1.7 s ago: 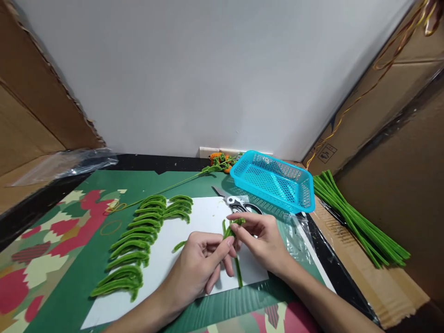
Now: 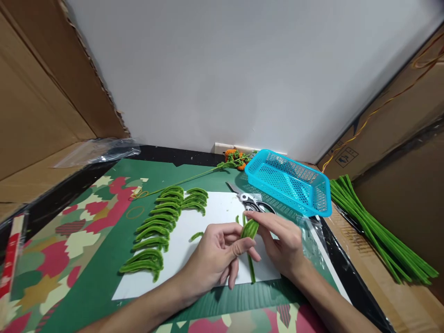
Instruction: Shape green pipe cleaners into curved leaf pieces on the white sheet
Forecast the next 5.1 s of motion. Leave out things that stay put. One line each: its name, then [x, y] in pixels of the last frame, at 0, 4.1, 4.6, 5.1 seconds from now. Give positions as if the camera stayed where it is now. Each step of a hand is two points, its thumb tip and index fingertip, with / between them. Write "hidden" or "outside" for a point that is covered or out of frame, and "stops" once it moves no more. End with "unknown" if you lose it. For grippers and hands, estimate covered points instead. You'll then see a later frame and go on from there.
curved green pipe cleaner leaf: [249, 230] [237, 215] [207, 223] [201, 231]
right hand: [261, 223]/[246, 217] [249, 215]/[252, 225] [215, 224]/[222, 239] [209, 236]/[212, 234]

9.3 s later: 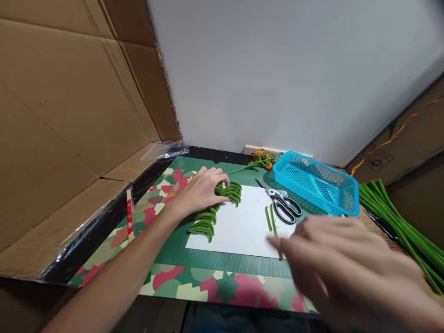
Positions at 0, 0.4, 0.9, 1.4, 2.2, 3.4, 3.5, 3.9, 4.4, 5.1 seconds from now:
short green pipe cleaner piece: [268, 218] [268, 218] [268, 218] [268, 218] [268, 214] [272, 207] [271, 210] [270, 207] [255, 210] [254, 210]
medium green pipe cleaner piece: [275, 229] [275, 229] [275, 229] [275, 229] [275, 229] [279, 237] [278, 238] [276, 240] [273, 246] [273, 246]
left hand: [229, 196]/[225, 189] [211, 169]/[216, 168] [224, 177]/[231, 177] [257, 210]/[267, 202] [262, 224]/[272, 219] [267, 209]/[265, 212] [268, 215]/[264, 221] [267, 210]/[265, 220] [271, 215]/[269, 224] [269, 217]/[266, 221]
right hand: [291, 249]/[269, 245] [297, 202]/[290, 195] [285, 203]/[277, 200] [290, 193]/[283, 192] [278, 198]/[276, 200] [279, 203]/[278, 207] [277, 204]/[276, 207] [276, 204]/[274, 210] [271, 218]/[270, 221] [272, 220]/[271, 224]

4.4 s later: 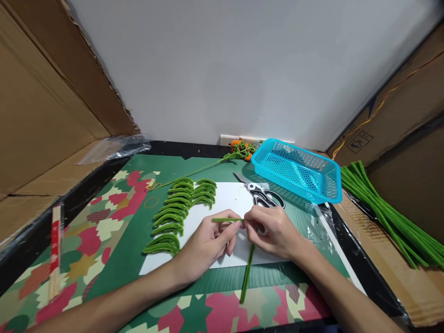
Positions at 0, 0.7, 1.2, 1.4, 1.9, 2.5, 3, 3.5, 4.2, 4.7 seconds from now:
short green pipe cleaner piece: [226, 220] [224, 220] [224, 221] [221, 221] [220, 222] [221, 222] [224, 225] [222, 224] [245, 215] [240, 215]
left hand: [245, 223]/[246, 231] [244, 225]/[242, 229] [243, 222]/[245, 226] [242, 222]/[242, 227] [241, 222]/[239, 227] [243, 225]/[239, 226] [243, 226]/[239, 234] [240, 222]/[238, 232] [241, 225]/[237, 243] [238, 224]/[237, 240]
right hand: [248, 225]/[247, 228] [248, 227]/[248, 232] [248, 222]/[247, 229] [245, 223]/[242, 227] [246, 228]/[241, 229] [248, 227]/[243, 228] [247, 227]/[245, 235] [242, 226]/[244, 233] [247, 208]/[256, 223] [246, 203]/[248, 218]

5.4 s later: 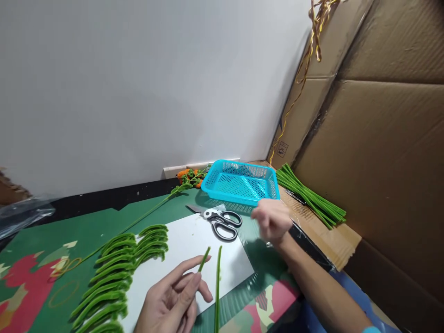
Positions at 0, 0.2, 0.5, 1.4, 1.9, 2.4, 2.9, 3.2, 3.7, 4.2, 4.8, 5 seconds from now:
short green pipe cleaner piece: [204, 260] [198, 256] [201, 262] [197, 276] [197, 275] [196, 281] [196, 277] [191, 271] [193, 274] [195, 273] [199, 257] [192, 267]
long green pipe cleaner: hidden hidden hidden [309, 190] [299, 177] [289, 185] [219, 227] [217, 233] [224, 231] stops
left hand: [203, 273]/[207, 266] [203, 267]/[206, 266] [202, 270]/[204, 279] [200, 272]/[193, 262] [200, 269]/[193, 258] [197, 272]/[199, 265] [199, 271]/[206, 263] [199, 267]/[203, 264] [197, 268]/[208, 267] [200, 270]/[206, 285] [193, 263]/[200, 262] [193, 263]/[195, 271]
right hand: [258, 208]/[254, 220] [293, 172]/[289, 181] [294, 188]/[293, 188] [300, 180]/[298, 178] [297, 180]/[296, 177] [284, 186]/[278, 174] [221, 230]/[199, 219] [218, 232]/[201, 227] [194, 309]/[180, 269] [186, 316]/[185, 277] [192, 294]/[181, 257] [190, 298]/[177, 261]

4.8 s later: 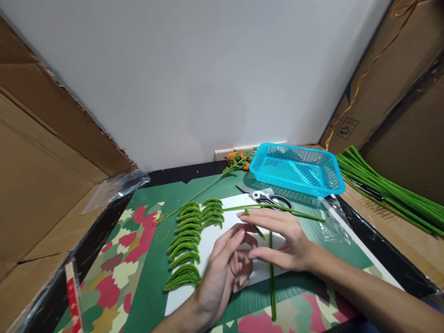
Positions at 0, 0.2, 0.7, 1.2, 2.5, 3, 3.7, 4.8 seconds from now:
short green pipe cleaner piece: [254, 226] [248, 232] [248, 238] [251, 238] [255, 236] [248, 233] stops
left hand: [248, 229]/[251, 230] [248, 230]/[248, 237] [251, 235]/[251, 248] [258, 244]/[263, 259] [255, 243]/[263, 258] [247, 236]/[248, 252] [250, 233]/[250, 245] [250, 233]/[246, 236]
right hand: [251, 255]/[241, 221] [249, 258]/[237, 224] [250, 246]/[236, 231] [252, 251]/[252, 243] [252, 239]/[256, 235] [257, 239]/[252, 225] [252, 234]/[251, 235] [253, 240]/[250, 241]

